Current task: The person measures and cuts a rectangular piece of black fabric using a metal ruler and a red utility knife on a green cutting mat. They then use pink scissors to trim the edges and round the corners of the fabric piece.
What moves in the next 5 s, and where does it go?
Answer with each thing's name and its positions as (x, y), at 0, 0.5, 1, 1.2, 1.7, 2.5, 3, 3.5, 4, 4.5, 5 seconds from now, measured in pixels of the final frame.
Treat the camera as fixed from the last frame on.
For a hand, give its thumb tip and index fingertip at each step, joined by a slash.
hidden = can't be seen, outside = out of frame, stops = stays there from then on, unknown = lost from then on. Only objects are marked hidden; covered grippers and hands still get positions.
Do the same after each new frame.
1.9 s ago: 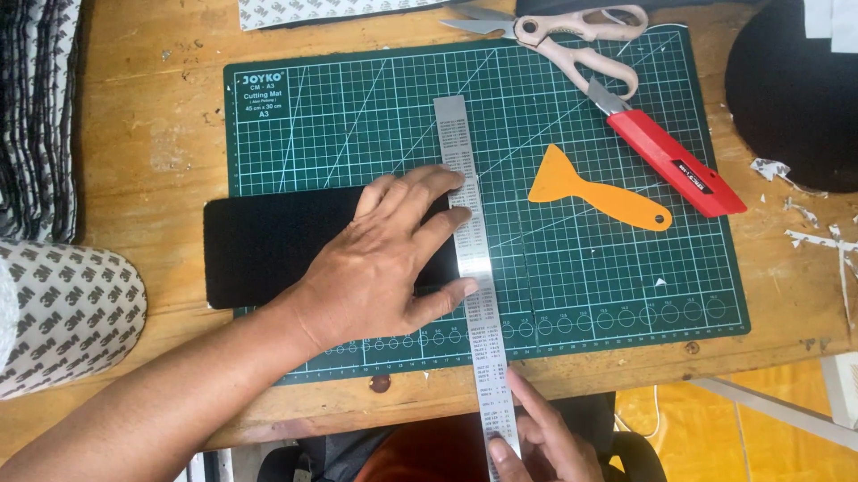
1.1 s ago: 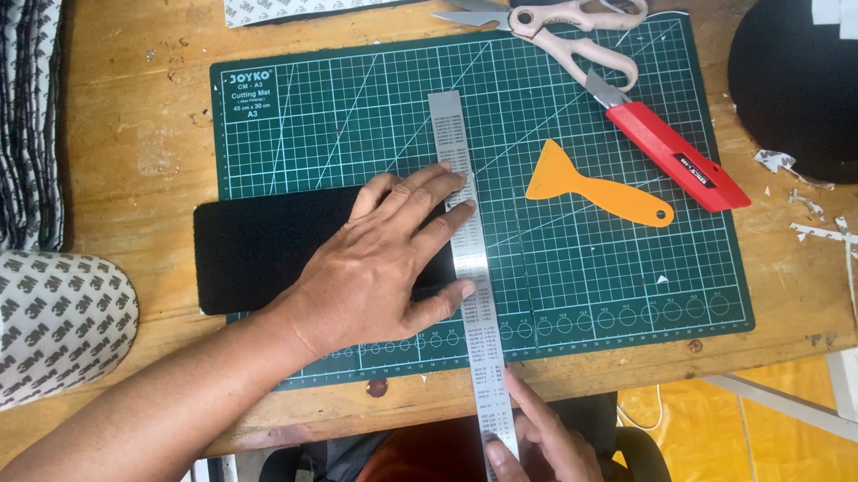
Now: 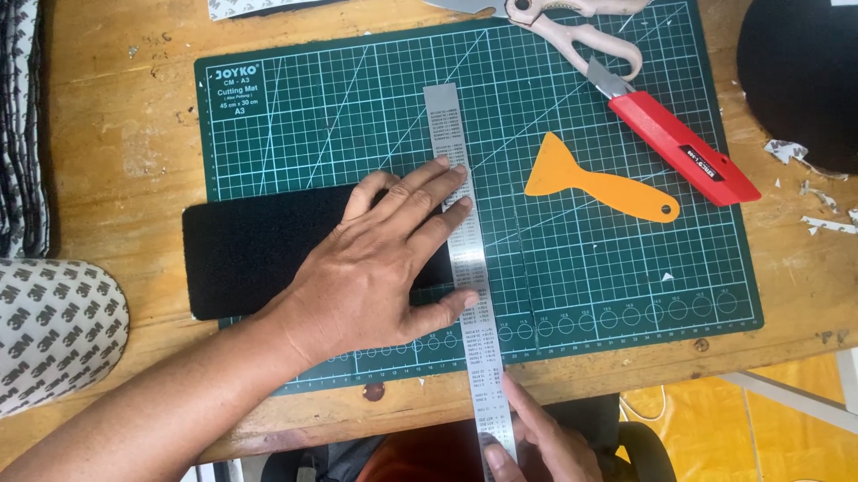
red utility knife: (676, 141) (676, 141) (676, 141) (676, 141) (667, 145) (528, 254) (496, 256) (487, 255) (482, 254) (487, 290) (491, 325)
right hand: (490, 449)/(508, 371) (491, 453)/(508, 375) (515, 451)/(526, 383) (590, 367)/(602, 318) (654, 170)/(680, 108) (519, 289)/(545, 200) (494, 283)/(512, 204) (485, 279)/(495, 200) (479, 291)/(492, 207) (482, 331)/(497, 244) (487, 374)/(499, 285)

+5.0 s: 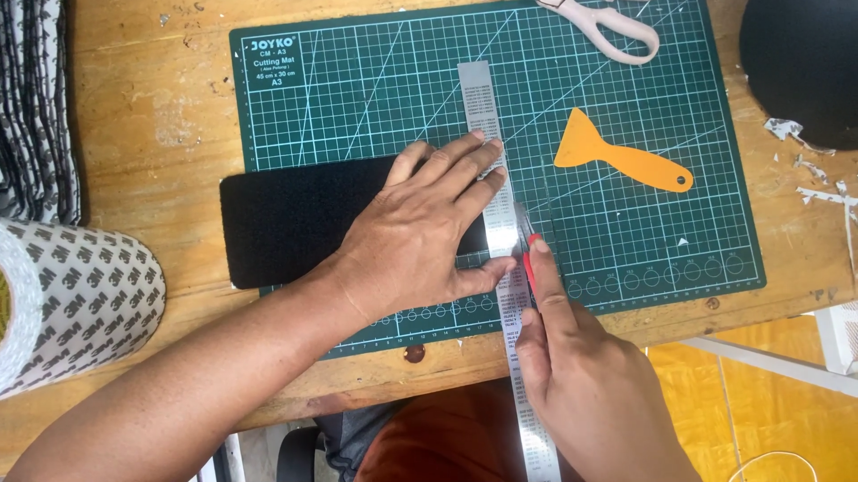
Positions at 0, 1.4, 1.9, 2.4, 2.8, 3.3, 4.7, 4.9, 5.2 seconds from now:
metal ruler: (507, 270) (498, 265) (500, 261) (496, 251) (495, 247) (499, 251) (488, 247) stops
black rectangular fabric piece: (367, 218) (367, 218) (367, 218) (367, 218) (367, 218) (367, 218) (387, 200) stops
red utility knife: (535, 281) (698, 277) (734, 149) (722, 168) stops
thin white tape offcut: hidden hidden (526, 203) (522, 187) (525, 173) (527, 157) (542, 132) (567, 129) (567, 129)
left hand: (509, 269)/(500, 173) (496, 258)/(490, 175) (498, 249)/(490, 178) (497, 244)/(491, 173) (498, 239)/(489, 173) (497, 239)/(492, 174) (502, 148)/(489, 133) (496, 145)/(484, 131) (492, 145)/(484, 134)
right hand: (525, 332)/(536, 248) (673, 313)/(736, 239) (708, 175)/(751, 114) (543, 209)/(544, 196) (519, 204)/(559, 209) (548, 155)/(567, 159) (559, 125)/(549, 133) (655, 56)/(652, 61) (625, 69)/(640, 2)

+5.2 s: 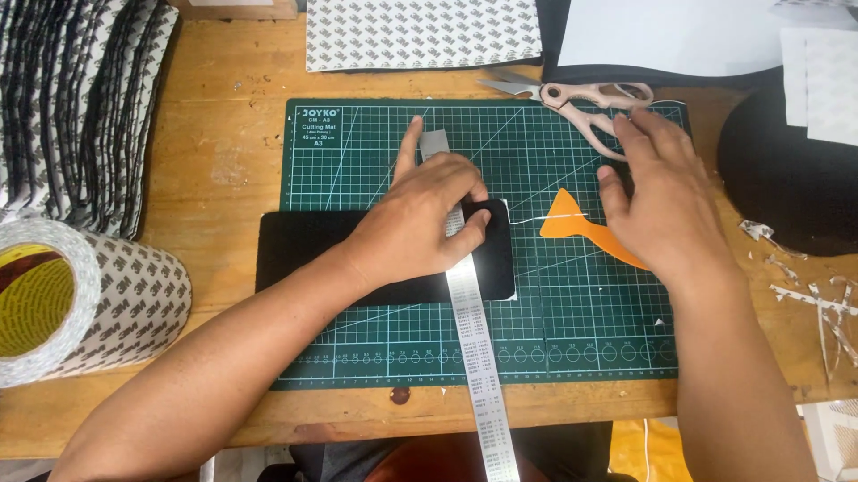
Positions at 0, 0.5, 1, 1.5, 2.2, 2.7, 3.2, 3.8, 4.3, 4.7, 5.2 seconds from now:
metal ruler: (468, 307) (464, 308) (458, 304) (454, 343) (499, 357) (533, 287) stops
black rectangular fabric piece: (386, 254) (381, 258) (376, 255) (358, 217) (341, 200) (348, 209) (360, 246) (358, 234) (362, 226) (356, 217) (363, 220)
pink scissors: (570, 102) (568, 121) (568, 132) (570, 133) (559, 137) (559, 137) (567, 131) (590, 140) (651, 98) (581, 257) (524, 230)
thin white tape offcut: (547, 217) (547, 217) (547, 217) (497, 125) (472, 89) (499, 104) (541, 194) (526, 150) (521, 133) (520, 118) (533, 115)
left hand: (485, 218)/(479, 208) (481, 217)/(475, 211) (478, 207)/(467, 202) (440, 149)/(429, 150) (406, 113)/(404, 113) (427, 132)/(428, 121) (467, 197)/(465, 190) (453, 165)/(456, 161) (447, 151)/(450, 149) (444, 140)/(448, 138) (447, 140)/(451, 140)
right hand: (604, 169)/(620, 118) (581, 181)/(601, 149) (591, 172)/(596, 127) (589, 166)/(603, 125) (503, 395)/(488, 342) (537, 313)/(532, 264) (593, 179)/(583, 136) (617, 192)/(624, 136) (616, 195)/(626, 137) (574, 325)/(563, 273) (515, 292)/(513, 264)

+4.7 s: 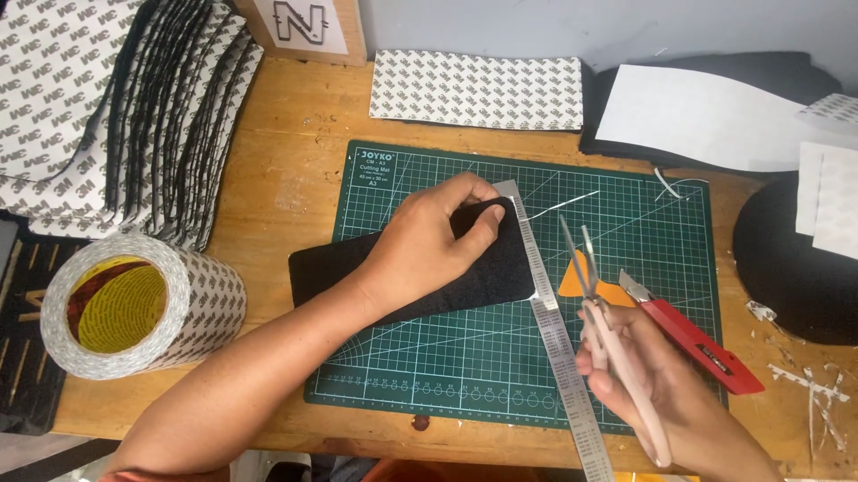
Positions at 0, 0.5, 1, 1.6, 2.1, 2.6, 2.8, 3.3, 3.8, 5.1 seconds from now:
metal ruler: (554, 335) (554, 335) (554, 335) (554, 335) (554, 335) (554, 335) (554, 335) (554, 335) (583, 328) (582, 324)
black rectangular fabric piece: (413, 270) (421, 276) (421, 281) (421, 285) (420, 286) (418, 287) (416, 288) (415, 286) (402, 297) (402, 297)
pink scissors: (603, 329) (558, 304) (552, 288) (548, 284) (547, 285) (545, 285) (544, 288) (554, 284) (578, 261) (549, 292)
thin white tape offcut: (564, 204) (577, 205) (556, 193) (547, 198) (542, 205) (553, 226) (558, 234) (574, 226) (539, 259) (539, 259)
left hand: (498, 215)/(500, 211) (501, 218)/(504, 217) (506, 227)/(507, 227) (506, 227)/(504, 229) (506, 228)/(505, 230) (505, 229)/(502, 233) (509, 236)/(503, 236) (501, 225)/(489, 227) (480, 202)/(503, 202) (504, 292)/(503, 291)
right hand: (588, 384)/(582, 333) (541, 350)/(540, 323) (538, 335)/(532, 291) (532, 330)/(526, 294) (530, 328)/(533, 305) (528, 329)/(532, 309) (528, 333)/(528, 304) (563, 331)/(532, 280) (554, 309)/(608, 239) (575, 298)/(581, 265)

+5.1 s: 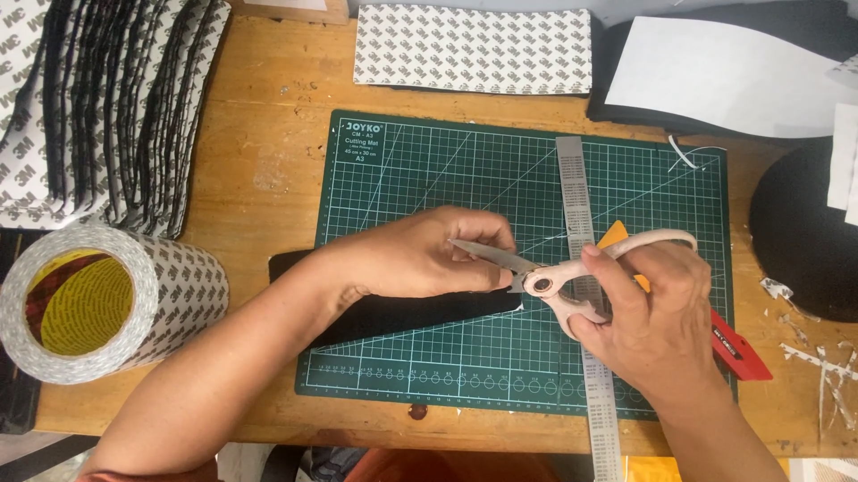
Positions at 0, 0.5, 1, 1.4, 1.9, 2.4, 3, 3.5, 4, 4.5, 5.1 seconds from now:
black rectangular fabric piece: (397, 287) (397, 287) (397, 287) (397, 287) (397, 287) (397, 287) (397, 287) (397, 287) (397, 287) (394, 280) (414, 280)
pink scissors: (556, 281) (592, 265) (632, 250) (635, 272) (622, 279) (566, 301) (561, 296) (619, 283) (635, 244) (615, 308) (574, 316)
left hand: (508, 283)/(506, 281) (487, 263)/(487, 266) (544, 420)/(506, 419) (524, 458)/(530, 468) (542, 306)/(549, 280) (552, 273)/(553, 264) (542, 244)/(547, 253) (483, 189)/(500, 242) (491, 285)/(468, 239) (487, 215)/(488, 202) (497, 202)/(494, 213)
right hand: (583, 283)/(592, 250) (582, 276)/(635, 235) (586, 274)/(672, 212) (609, 319)/(633, 237) (652, 341)/(564, 278) (610, 355)/(521, 317) (612, 343)/(520, 312) (648, 340)/(569, 289) (620, 302)/(601, 235) (618, 365)/(581, 293) (572, 370)/(551, 321)

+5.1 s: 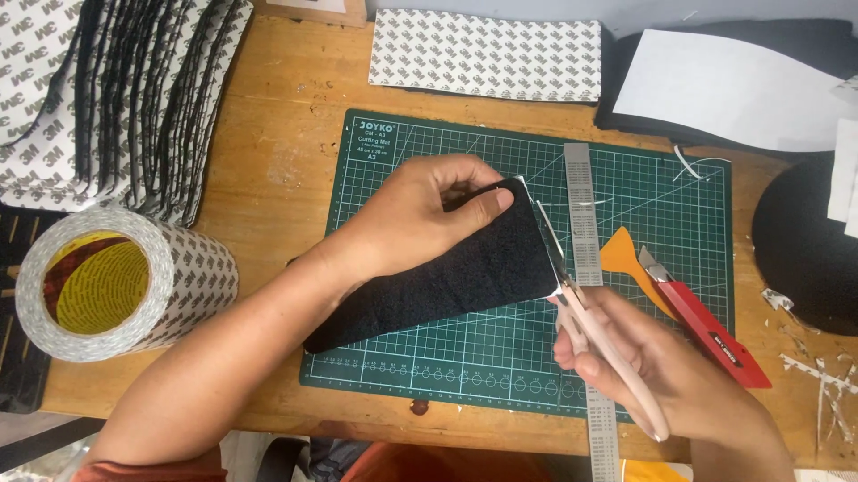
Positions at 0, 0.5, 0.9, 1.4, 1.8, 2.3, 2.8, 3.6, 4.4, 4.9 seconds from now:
black rectangular fabric piece: (426, 268) (436, 288) (438, 290) (435, 290) (433, 290) (431, 290) (429, 290) (428, 291) (426, 292) (419, 300)
pink scissors: (579, 313) (574, 296) (569, 290) (565, 289) (564, 287) (561, 285) (568, 286) (561, 290) (559, 289) (570, 301)
left hand: (509, 197)/(505, 208) (523, 223)/(519, 233) (527, 229)/(524, 239) (525, 230)/(521, 243) (525, 229)/(523, 241) (523, 230)/(523, 239) (521, 230)/(520, 239) (527, 239)/(526, 250) (523, 241)/(529, 246) (524, 257)/(531, 261)
right hand: (576, 365)/(556, 318) (567, 347)/(546, 291) (559, 343)/(541, 299) (553, 337)/(539, 300) (550, 336)/(540, 303) (543, 333)/(542, 296) (564, 335)/(542, 299) (549, 340)/(539, 300) (543, 336)/(540, 296) (569, 361)/(557, 315)

